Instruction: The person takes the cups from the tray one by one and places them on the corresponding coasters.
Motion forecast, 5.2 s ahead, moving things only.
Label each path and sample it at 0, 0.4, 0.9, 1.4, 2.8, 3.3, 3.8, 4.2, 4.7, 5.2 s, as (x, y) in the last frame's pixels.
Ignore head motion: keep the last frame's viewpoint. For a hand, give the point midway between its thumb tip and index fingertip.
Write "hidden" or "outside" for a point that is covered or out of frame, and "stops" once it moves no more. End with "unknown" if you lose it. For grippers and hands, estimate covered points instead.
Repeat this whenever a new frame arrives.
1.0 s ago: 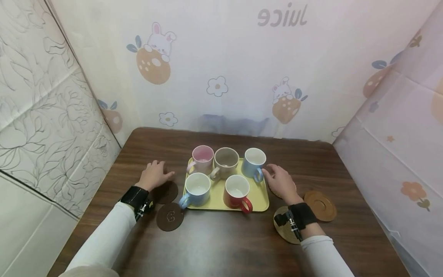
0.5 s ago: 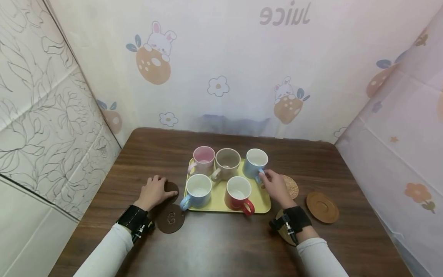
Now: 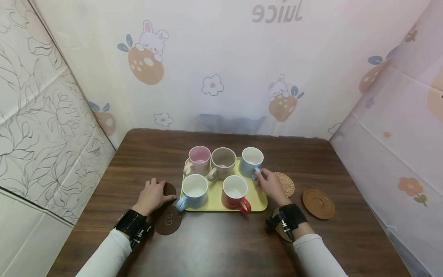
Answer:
dark brown round coaster: (165, 194) (166, 194) (165, 187) (158, 157) (177, 147) stops
left hand: (176, 191) (177, 193) (175, 184) (169, 156) (188, 146) (183, 143) (177, 152) (175, 160) (174, 179) (180, 203)

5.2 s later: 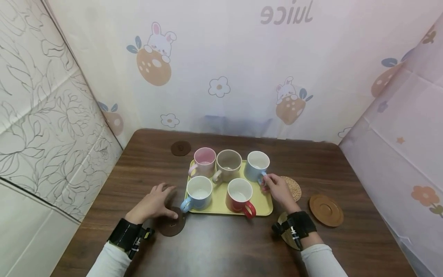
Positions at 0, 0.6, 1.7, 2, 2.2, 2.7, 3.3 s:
dark brown round coaster: (171, 222) (170, 220) (172, 215) (171, 211) (170, 207) (167, 187) (177, 151)
left hand: (182, 203) (182, 211) (181, 217) (182, 214) (181, 209) (177, 187) (184, 154)

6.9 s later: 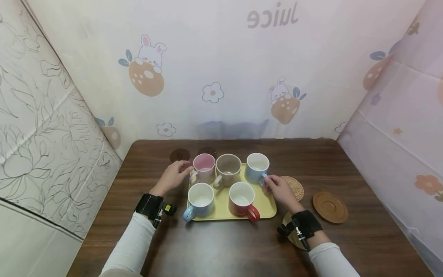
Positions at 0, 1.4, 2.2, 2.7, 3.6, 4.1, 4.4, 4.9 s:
woven rattan coaster: (291, 188) (291, 188) (286, 188) (286, 187) (287, 187) (286, 180) (282, 164) (266, 147)
left hand: (197, 166) (201, 176) stops
right hand: (272, 181) (271, 181) (290, 183) (289, 189) (290, 190) (291, 182) (288, 167) (272, 149)

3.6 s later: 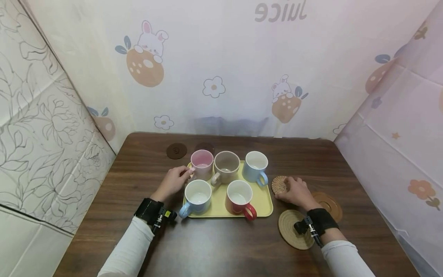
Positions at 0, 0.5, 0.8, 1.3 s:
woven rattan coaster: (284, 187) (284, 179) (281, 164) (265, 145)
right hand: (287, 190) (288, 182) (287, 166) (271, 148)

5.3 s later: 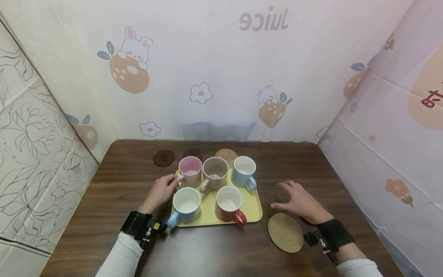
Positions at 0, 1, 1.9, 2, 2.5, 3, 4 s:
beige rope coaster: (286, 232) (285, 233) (284, 231) (284, 231) (282, 226) (284, 198) (265, 153)
right hand: (282, 195) (282, 232) (283, 232) (283, 232) (284, 226) (287, 198) (270, 155)

